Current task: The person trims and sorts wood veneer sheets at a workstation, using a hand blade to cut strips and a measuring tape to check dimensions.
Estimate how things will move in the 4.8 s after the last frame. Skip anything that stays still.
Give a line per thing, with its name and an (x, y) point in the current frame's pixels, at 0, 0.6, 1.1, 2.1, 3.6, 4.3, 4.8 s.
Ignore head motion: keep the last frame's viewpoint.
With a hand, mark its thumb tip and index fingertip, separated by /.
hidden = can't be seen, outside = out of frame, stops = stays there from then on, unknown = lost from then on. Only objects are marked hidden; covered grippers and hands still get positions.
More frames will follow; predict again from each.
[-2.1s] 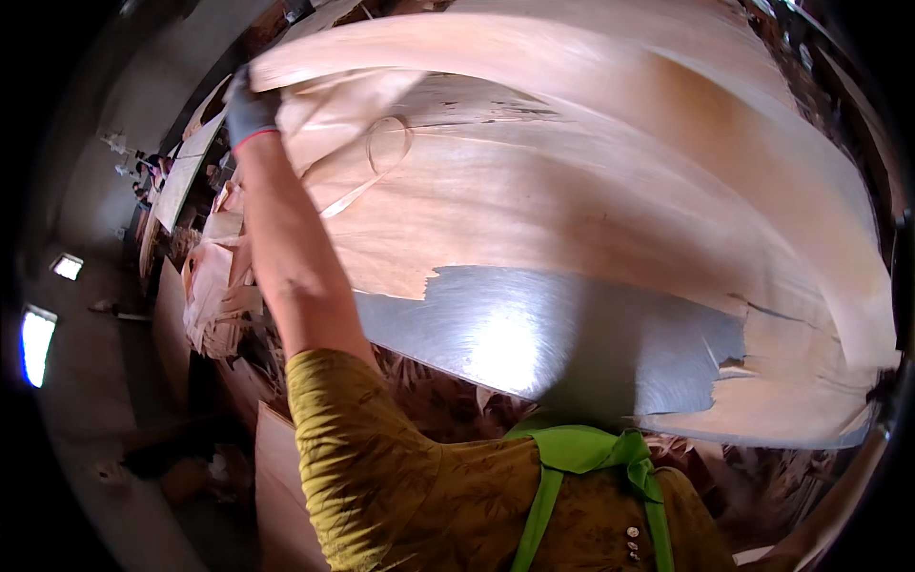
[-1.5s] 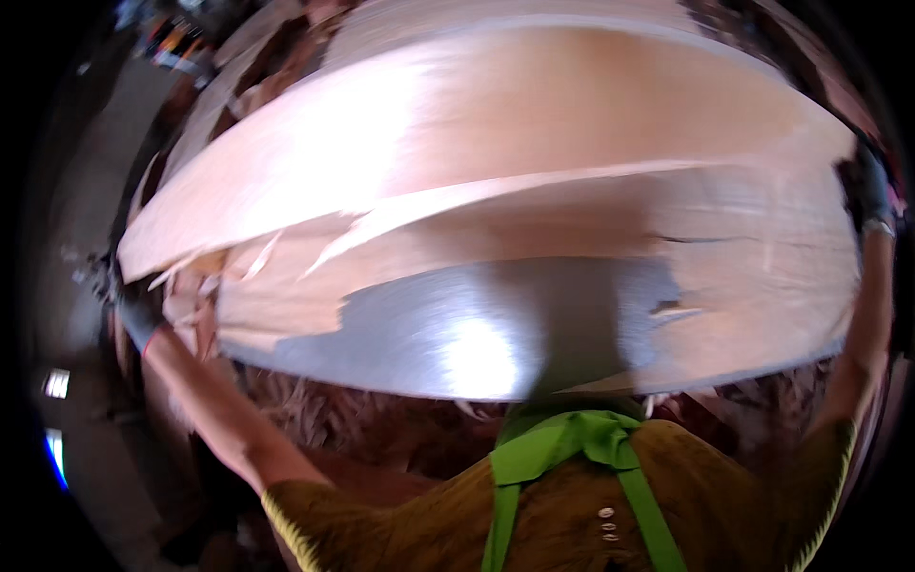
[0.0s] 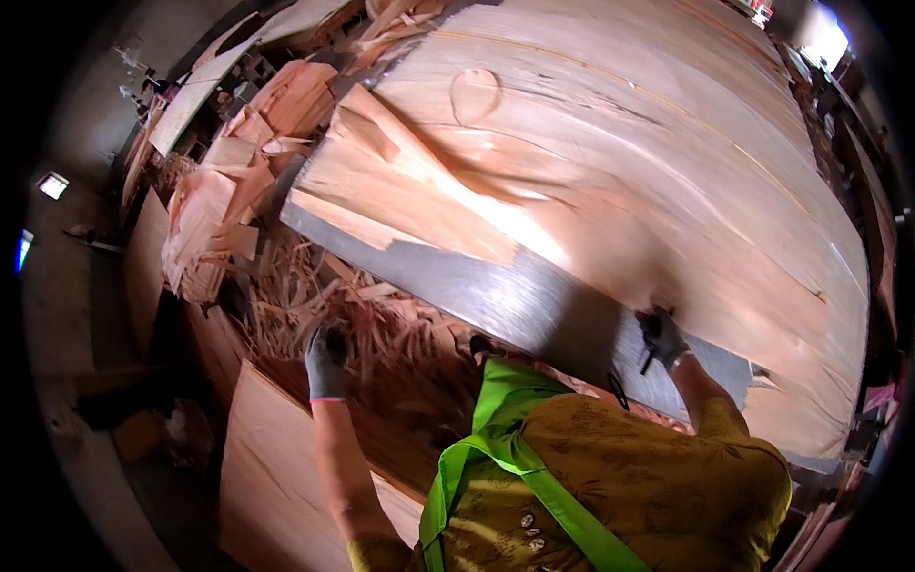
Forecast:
large pale wood veneer sheet: (600, 243) (533, 216) (456, 171) (404, 49) (645, 292) (795, 335) (810, 310)
small dark hand blade: (649, 357) (580, 358) (593, 318) (743, 257) (742, 413) stops
left hand: (319, 333)/(327, 323) (325, 146)/(324, 141) (360, 101)/(374, 86) (256, 27)/(259, 16) (521, 232)/(523, 219) (747, 367)/(751, 338) (822, 316)/(817, 261)
right hand: (655, 304)/(644, 314) (616, 304)/(587, 308) (638, 289)/(624, 306) (780, 238)/(768, 252) (777, 380)/(776, 374) (763, 409)/(762, 403) (763, 375)/(751, 378)

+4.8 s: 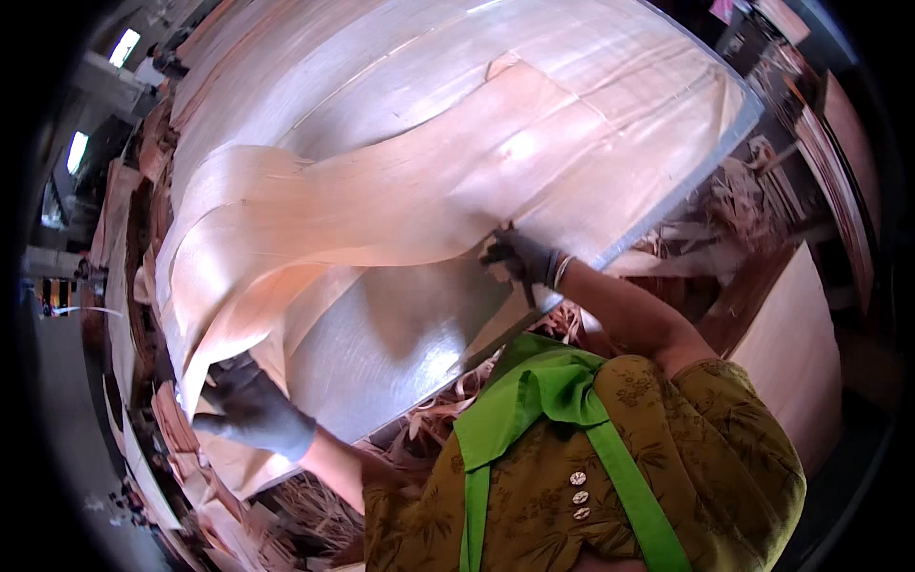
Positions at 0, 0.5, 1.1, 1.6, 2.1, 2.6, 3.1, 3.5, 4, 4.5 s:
large pale wood veneer sheet: (357, 207) (360, 208) (392, 173) (494, 59) (587, 134) (495, 229) (549, 211) (575, 183) (578, 192) (608, 170)
small dark hand blade: (523, 283) (475, 247) hidden hidden (729, 138) (712, 167) hidden hidden hidden (648, 89)
left hand: (195, 423)/(185, 365) (136, 425)/(129, 387) (108, 393)/(105, 343) (315, 298)/(301, 254) (470, 282)/(471, 267) (471, 295)/(479, 280) (461, 295)/(467, 299) (457, 285)/(457, 294) (443, 319)/(438, 334) (589, 190)/(566, 166)
right hand: (495, 234)/(489, 252) (458, 206)/(459, 224) (485, 107)/(490, 116) (667, 5)/(672, 19) (718, 108)/(716, 113) (714, 129)/(707, 133) (715, 134)/(712, 138) (705, 162)/(703, 168) (711, 160)/(712, 167) (655, 94)/(652, 92)

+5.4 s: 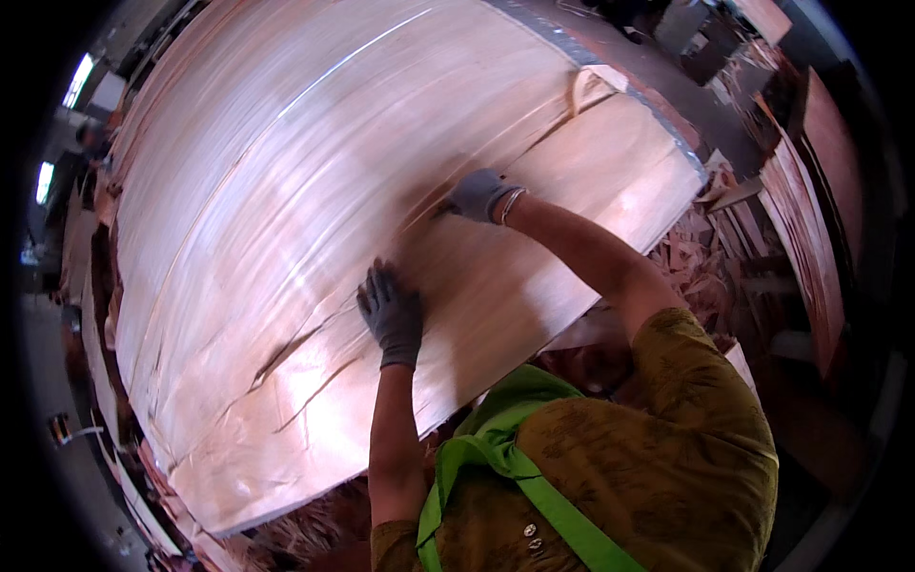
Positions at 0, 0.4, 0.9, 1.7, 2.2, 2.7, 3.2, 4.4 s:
large pale wood veneer sheet: (450, 293) (450, 293) (450, 293) (450, 293) (450, 293) (450, 293) (450, 293) (223, 478)
small dark hand blade: (445, 209) (582, 206) (610, 227) (327, 344) (280, 487) (255, 507) (244, 497) (252, 496)
left hand: (415, 292)/(383, 265) (410, 339)/(381, 315) (409, 374)/(372, 354) (328, 496)/(307, 492) outside outside (261, 554)/(258, 553) (213, 530)/(214, 527)
right hand: (454, 206)/(457, 202) (590, 216)/(589, 215) (611, 238)/(613, 237) (335, 350)/(343, 352) (286, 488)/(280, 483) (256, 507)/(258, 504) (247, 501)/(249, 496) (255, 500)/(255, 496)

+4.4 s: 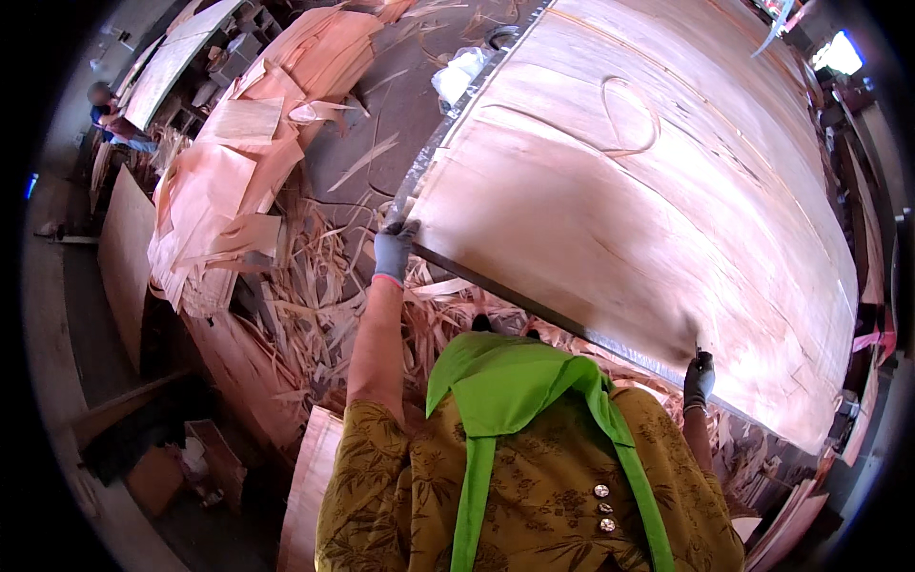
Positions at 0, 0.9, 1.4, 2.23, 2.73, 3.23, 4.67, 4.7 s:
large pale wood veneer sheet: (629, 265) (629, 255) (613, 247) (623, 248) (564, 328) stops
small dark hand blade: (699, 353) (647, 300) (649, 303) (628, 282) (623, 280) (487, 133) (662, 237) (662, 235)
left hand: (414, 223)/(411, 220) (536, 228)/(535, 193) (402, 229)/(389, 228) (396, 237)/(391, 233) (501, 157)/(495, 133) (471, 139)/(468, 126) (596, 195)/(594, 164) (618, 212)/(619, 180)
right hand: (696, 359)/(698, 356) (641, 305)/(649, 310) (640, 306)/(649, 309) (621, 284)/(631, 282) (620, 285)/(630, 280) (498, 141)/(500, 139) (660, 237)/(661, 235) (661, 235)/(663, 231)

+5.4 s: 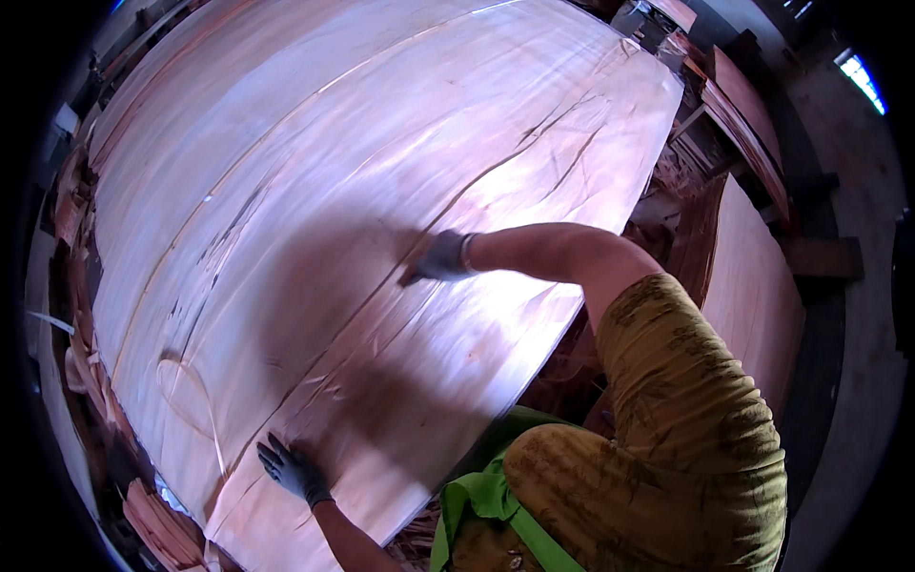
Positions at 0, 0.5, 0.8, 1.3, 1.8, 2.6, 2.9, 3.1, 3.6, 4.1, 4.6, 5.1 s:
small dark hand blade: (410, 277) (427, 256) (480, 208) (555, 139) (564, 134) (606, 118) (624, 96) (625, 95) (633, 79) (652, 58) (627, 45) hidden
narrow veneer strip: hidden hidden hidden hidden hidden hidden hidden hidden (616, 64) (616, 64) (614, 70) (658, 55)
left hand: (292, 437)/(269, 425) (430, 261)/(396, 249) (427, 266)/(410, 239) (421, 273)/(407, 243) (553, 156)/(537, 133) (616, 116)/(602, 98) (618, 116)/(608, 98) (625, 109)/(612, 93) (624, 100)/(617, 81) (620, 106)/(614, 84) (623, 102)/(615, 83) (626, 96)/(617, 77)
right hand: (423, 281)/(415, 268) (443, 249)/(438, 244) (493, 206)/(483, 208) (557, 139)/(548, 140) (570, 133)/(565, 130) (612, 115)/(607, 116) (628, 94)/(623, 97) (629, 92)/(624, 93) (637, 77)/(632, 78) (657, 57)/(655, 59) (633, 45)/(627, 40) (687, 42)/(687, 42)

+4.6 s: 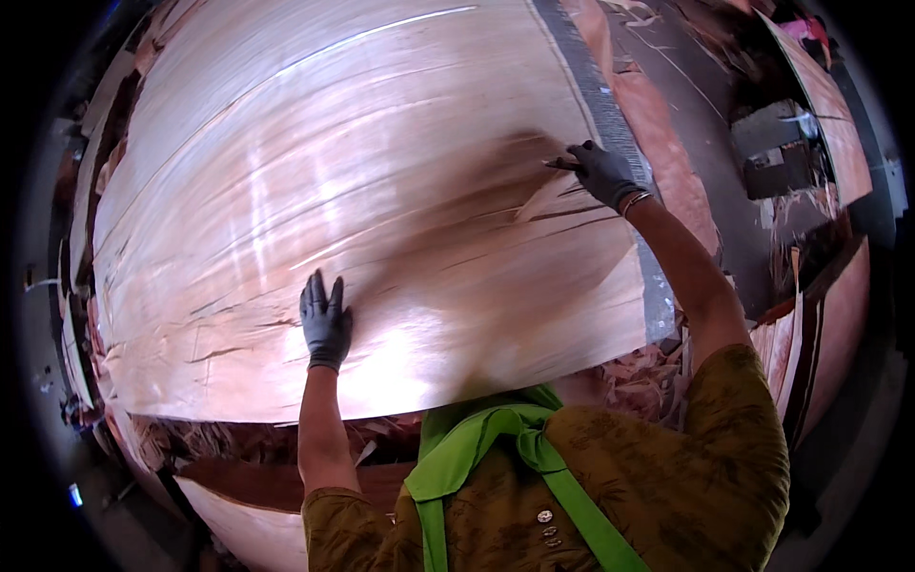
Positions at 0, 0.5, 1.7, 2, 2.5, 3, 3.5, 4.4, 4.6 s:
small dark hand blade: (562, 164) hidden (533, 308) (566, 350) (668, 386) (730, 352) (767, 327) (753, 181) (743, 139)
narrow veneer strip: (536, 197) (561, 243) (228, 478) (304, 420) hidden hidden hidden hidden hidden
left hand: (345, 311)/(341, 278) (352, 308)/(327, 278) (295, 460)/(293, 457) (368, 428)/(367, 428) (516, 361)/(513, 329) (598, 284)/(597, 252) (678, 198)/(674, 173) (742, 188)/(738, 181) (746, 193)/(743, 182)
right hand: (582, 169)/(574, 152) (632, 285)/(631, 285) (516, 338)/(505, 323) (549, 383)/(536, 371) (653, 403)/(646, 395) (734, 415)/(730, 408) (758, 336)/(753, 334) (759, 174)/(753, 167) (749, 143)/(741, 138)

